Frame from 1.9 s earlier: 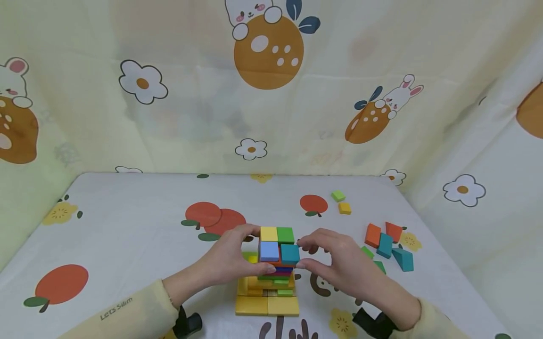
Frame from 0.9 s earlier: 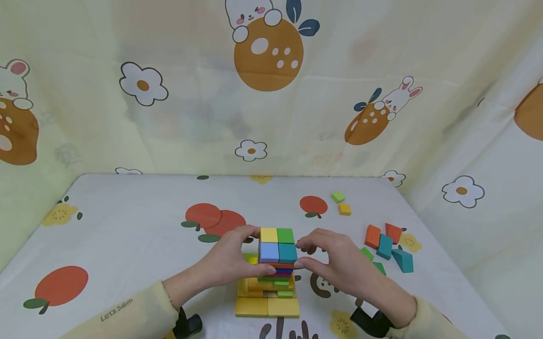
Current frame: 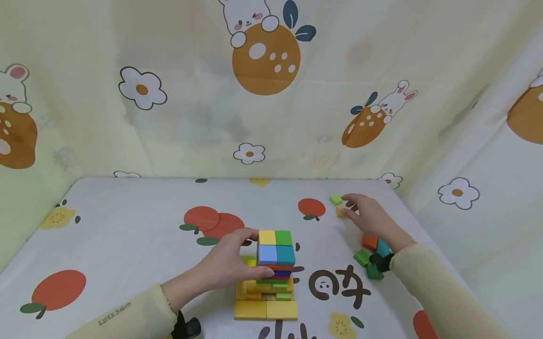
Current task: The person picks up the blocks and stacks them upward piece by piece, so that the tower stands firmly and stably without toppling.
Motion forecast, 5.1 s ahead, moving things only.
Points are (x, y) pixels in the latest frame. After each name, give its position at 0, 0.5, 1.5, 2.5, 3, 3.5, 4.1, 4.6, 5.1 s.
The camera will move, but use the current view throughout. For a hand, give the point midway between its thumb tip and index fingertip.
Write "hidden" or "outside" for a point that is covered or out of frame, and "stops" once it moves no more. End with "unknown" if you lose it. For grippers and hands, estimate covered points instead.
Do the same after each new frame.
yellow square block: (340, 212) (340, 214) (326, 234) (271, 231) stops
lime green square block: (336, 200) (336, 200) (336, 200) (336, 200) (336, 200) (336, 200) (336, 200) (333, 207) (318, 240)
right hand: (346, 205) (344, 216) (336, 234) (286, 231) (283, 233) (288, 223) (341, 196) (336, 208) (323, 241)

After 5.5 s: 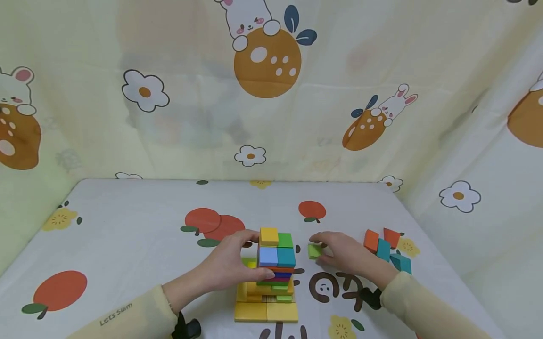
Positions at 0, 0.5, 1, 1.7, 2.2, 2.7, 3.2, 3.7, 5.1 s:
lime green square block: (315, 251) (315, 252) (301, 226) (288, 236) stops
left hand: (278, 253) (279, 254) (278, 253) (279, 253) (279, 253) (279, 253) (278, 253) (279, 254) (265, 253)
right hand: (321, 250) (325, 251) (314, 229) (301, 235) (299, 236) (300, 233) (298, 244) (297, 239) (296, 239)

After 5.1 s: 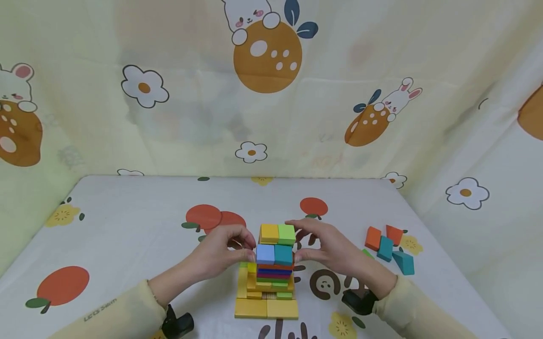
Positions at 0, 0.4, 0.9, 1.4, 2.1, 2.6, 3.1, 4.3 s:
left hand: (265, 250) (266, 249) (268, 247) (268, 247) (278, 242) stops

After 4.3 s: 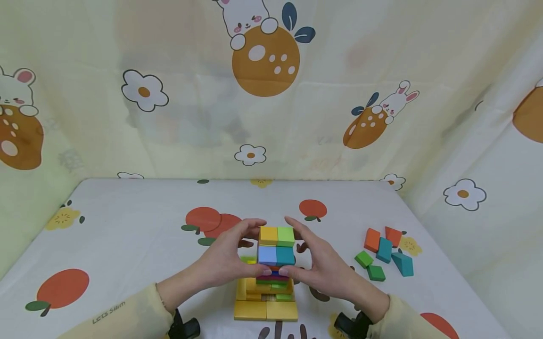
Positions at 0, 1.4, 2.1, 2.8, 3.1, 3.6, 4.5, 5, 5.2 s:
green square block: (364, 259) (364, 259) (364, 259) (364, 259) (362, 257) (338, 272) (332, 249) (278, 250) (267, 251)
right hand: (288, 240) (280, 227) (279, 227) (349, 233) (364, 254) (344, 270) (342, 252) (293, 252) (282, 253)

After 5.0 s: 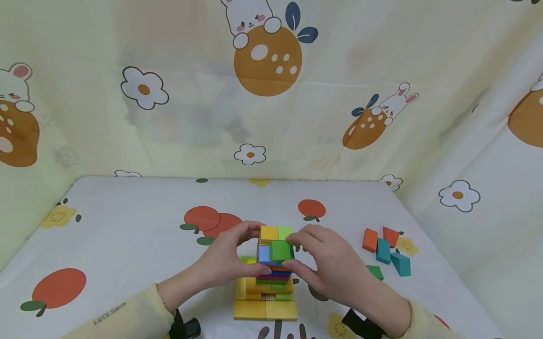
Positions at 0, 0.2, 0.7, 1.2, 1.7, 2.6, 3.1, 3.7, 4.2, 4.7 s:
green square block: (280, 250) (269, 251) stops
dark green square block: (376, 272) (376, 272) (376, 272) (376, 272) (376, 272) (373, 270) (372, 270) (348, 292) (345, 288) (303, 256)
right hand: (294, 252) (284, 253) (279, 255) (277, 255) (280, 257) (320, 232) (371, 266) (354, 289) (352, 284) (317, 257)

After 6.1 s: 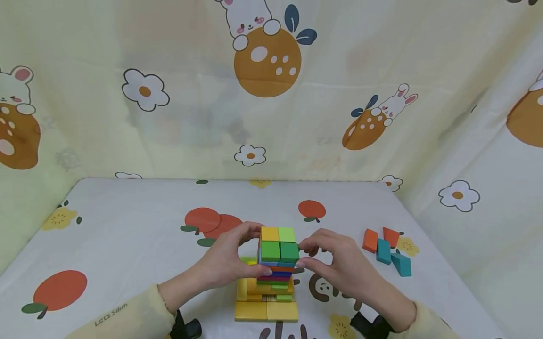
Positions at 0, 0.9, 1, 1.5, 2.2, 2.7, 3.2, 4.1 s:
orange wedge block: (370, 240) (370, 240) (370, 240) (370, 241) (343, 257) (341, 263) (342, 255) (279, 227)
right hand: (304, 254) (319, 241) (335, 229) (376, 230) (348, 253) (353, 267) (355, 257) (299, 230)

